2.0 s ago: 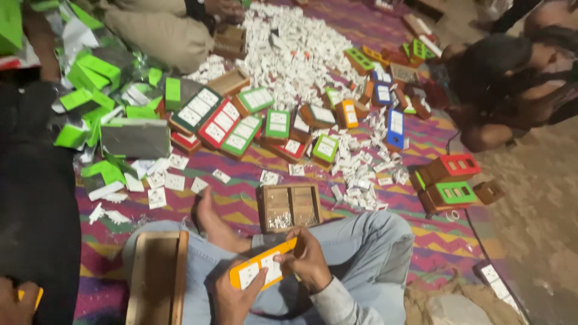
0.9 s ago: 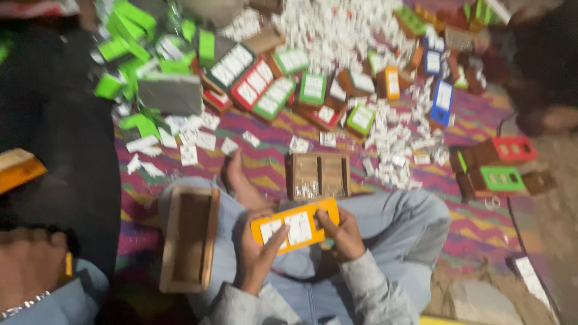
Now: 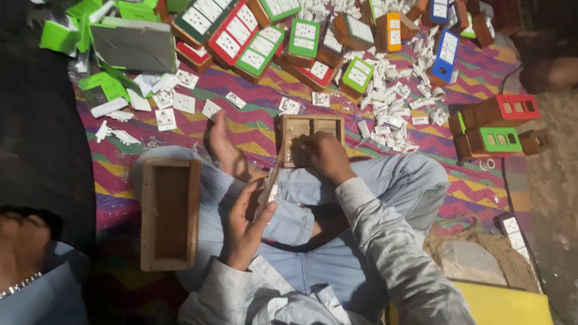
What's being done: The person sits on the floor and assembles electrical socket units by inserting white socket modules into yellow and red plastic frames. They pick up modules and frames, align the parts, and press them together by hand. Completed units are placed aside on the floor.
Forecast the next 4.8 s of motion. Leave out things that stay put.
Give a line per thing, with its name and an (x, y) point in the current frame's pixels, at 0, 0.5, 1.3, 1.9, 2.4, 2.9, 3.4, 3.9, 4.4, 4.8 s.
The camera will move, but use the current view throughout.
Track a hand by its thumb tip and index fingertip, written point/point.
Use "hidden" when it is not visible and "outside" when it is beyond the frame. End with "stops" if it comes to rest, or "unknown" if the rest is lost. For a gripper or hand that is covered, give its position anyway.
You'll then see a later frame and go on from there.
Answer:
yellow faceplate with white socket and switches: (269, 191) (261, 187) (257, 185) (259, 185) (261, 188) (261, 189) (264, 190) (264, 191) (250, 189) (251, 188)
left hand: (274, 203)/(267, 181) (245, 190)/(269, 177) (238, 186)/(267, 174) (241, 186)/(269, 174) (245, 188)/(270, 179) (248, 189)/(269, 183) (248, 191)/(270, 184) (250, 192)/(270, 186) (231, 191)/(257, 181) (231, 189)/(260, 179)
right hand: (303, 148)/(304, 144) (298, 141)/(303, 142) (306, 145)/(309, 141) (302, 144)/(309, 140) (299, 181)/(299, 174) (280, 191)/(279, 182) (278, 190)/(279, 182) (277, 189)/(282, 184) (267, 199)/(268, 185) (267, 199)/(269, 185)

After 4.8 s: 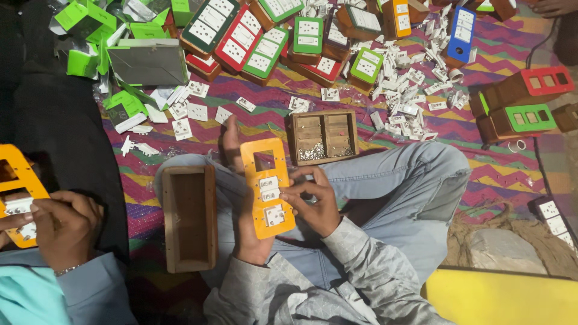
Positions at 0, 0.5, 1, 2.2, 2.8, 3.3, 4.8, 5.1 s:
yellow faceplate with white socket and switches: (268, 188) (272, 187) (271, 188) (271, 195) (276, 200) stops
left hand: (249, 190)/(276, 178) (251, 190)/(279, 179) (251, 191)/(277, 180) (270, 191)/(275, 182) (275, 190)/(277, 185) (270, 184)/(271, 177) (278, 186)/(282, 184) (281, 190)/(282, 189)
right hand: (284, 198)/(285, 183) (286, 195)/(289, 185) (287, 197)/(291, 179) (294, 196)/(292, 192) (342, 134)/(349, 133) (341, 147)/(342, 145) (302, 184)/(300, 183) (291, 189)/(294, 186)

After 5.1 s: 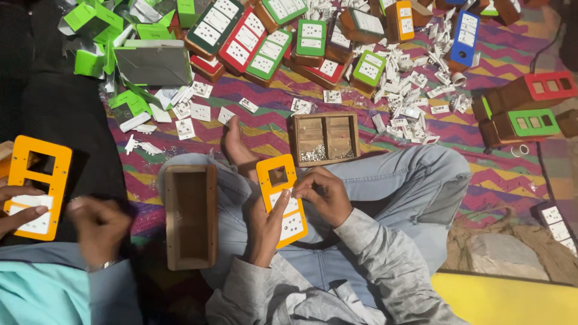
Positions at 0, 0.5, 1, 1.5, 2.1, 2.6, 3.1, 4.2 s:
yellow faceplate with white socket and switches: (283, 200) (283, 199) (284, 200) (270, 186) (305, 185) (304, 195) (316, 197) (266, 176)
left hand: (287, 193)/(287, 192) (287, 193)/(287, 189) (287, 194)/(288, 188) (275, 193)/(267, 175) (307, 211)/(292, 173) (301, 215)/(297, 181) (316, 224)/(297, 193) (241, 183)/(275, 170)
right hand: (297, 193)/(299, 190) (294, 193)/(295, 185) (295, 192)/(297, 187) (293, 191)/(289, 187) (327, 171)/(322, 172) (319, 179)/(316, 184) (336, 148)/(323, 159) (314, 150)/(317, 148)

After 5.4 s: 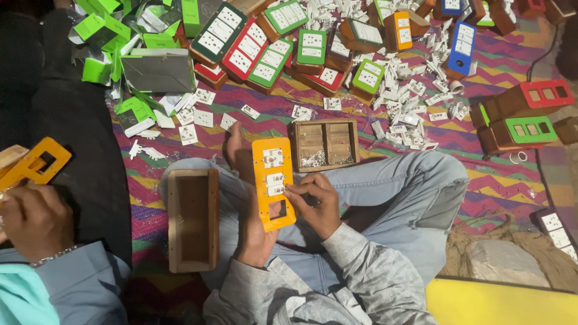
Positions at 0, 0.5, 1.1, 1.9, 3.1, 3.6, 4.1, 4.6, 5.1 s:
left hand: (249, 190)/(274, 182) (264, 200)/(273, 179) (247, 193)/(273, 182) (244, 192)/(274, 179) (248, 191)/(274, 180) (252, 196)/(275, 186) (249, 196)/(274, 184) (251, 194)/(274, 187) (253, 191)/(274, 180)
right hand: (288, 195)/(291, 186) (281, 207)/(282, 186) (286, 201)/(289, 188) (280, 206)/(284, 198) (285, 198)/(292, 187) (289, 196)/(294, 188) (286, 199)/(291, 183) (290, 195)/(293, 189) (322, 149)/(325, 145)

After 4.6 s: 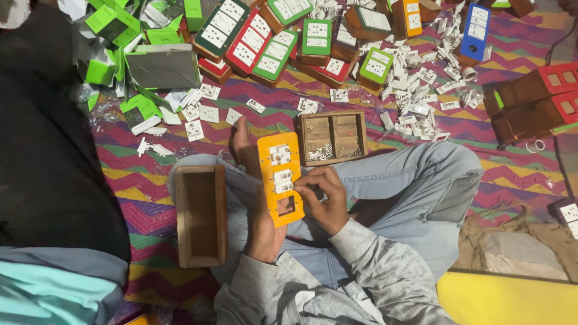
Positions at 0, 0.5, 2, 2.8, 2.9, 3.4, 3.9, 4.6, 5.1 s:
right hand: (298, 188)/(301, 182) (330, 141)/(333, 137) (322, 146)/(324, 143) (296, 189)/(296, 179) (297, 187)/(296, 179) (296, 188)/(299, 180) (290, 200)/(290, 179) (290, 197)/(297, 186) (292, 195)/(297, 181)

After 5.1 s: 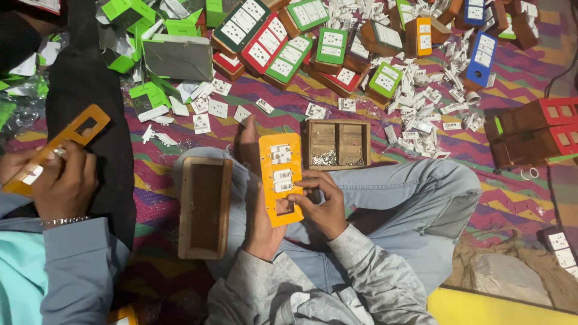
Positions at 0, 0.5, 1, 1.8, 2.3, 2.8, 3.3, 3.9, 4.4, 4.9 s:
yellow faceplate with white socket and switches: (282, 179) (279, 178) (298, 183) (299, 182) (297, 204) (289, 194) (282, 185) (285, 194) (288, 198) (295, 195)
white socket module: (315, 111) (315, 111) (315, 111) (315, 111) (315, 111) (315, 111) (315, 111) (315, 111) (309, 107) (303, 104)
left hand: (258, 184)/(286, 174) (255, 185)/(284, 175) (296, 202)/(285, 178) (292, 198)/(286, 176) (299, 204)/(299, 193) (293, 196)/(293, 186) (289, 198)/(282, 180) (291, 202)/(285, 186) (295, 205)/(287, 188) (301, 202)/(295, 188)
right hand: (292, 198)/(298, 185) (290, 200)/(297, 193) (304, 198)/(308, 176) (310, 185)/(305, 171) (323, 184)/(302, 183) (330, 177)/(315, 176) (315, 182)/(315, 179) (323, 132)/(326, 130) (306, 109)/(313, 109) (299, 112)/(306, 95)

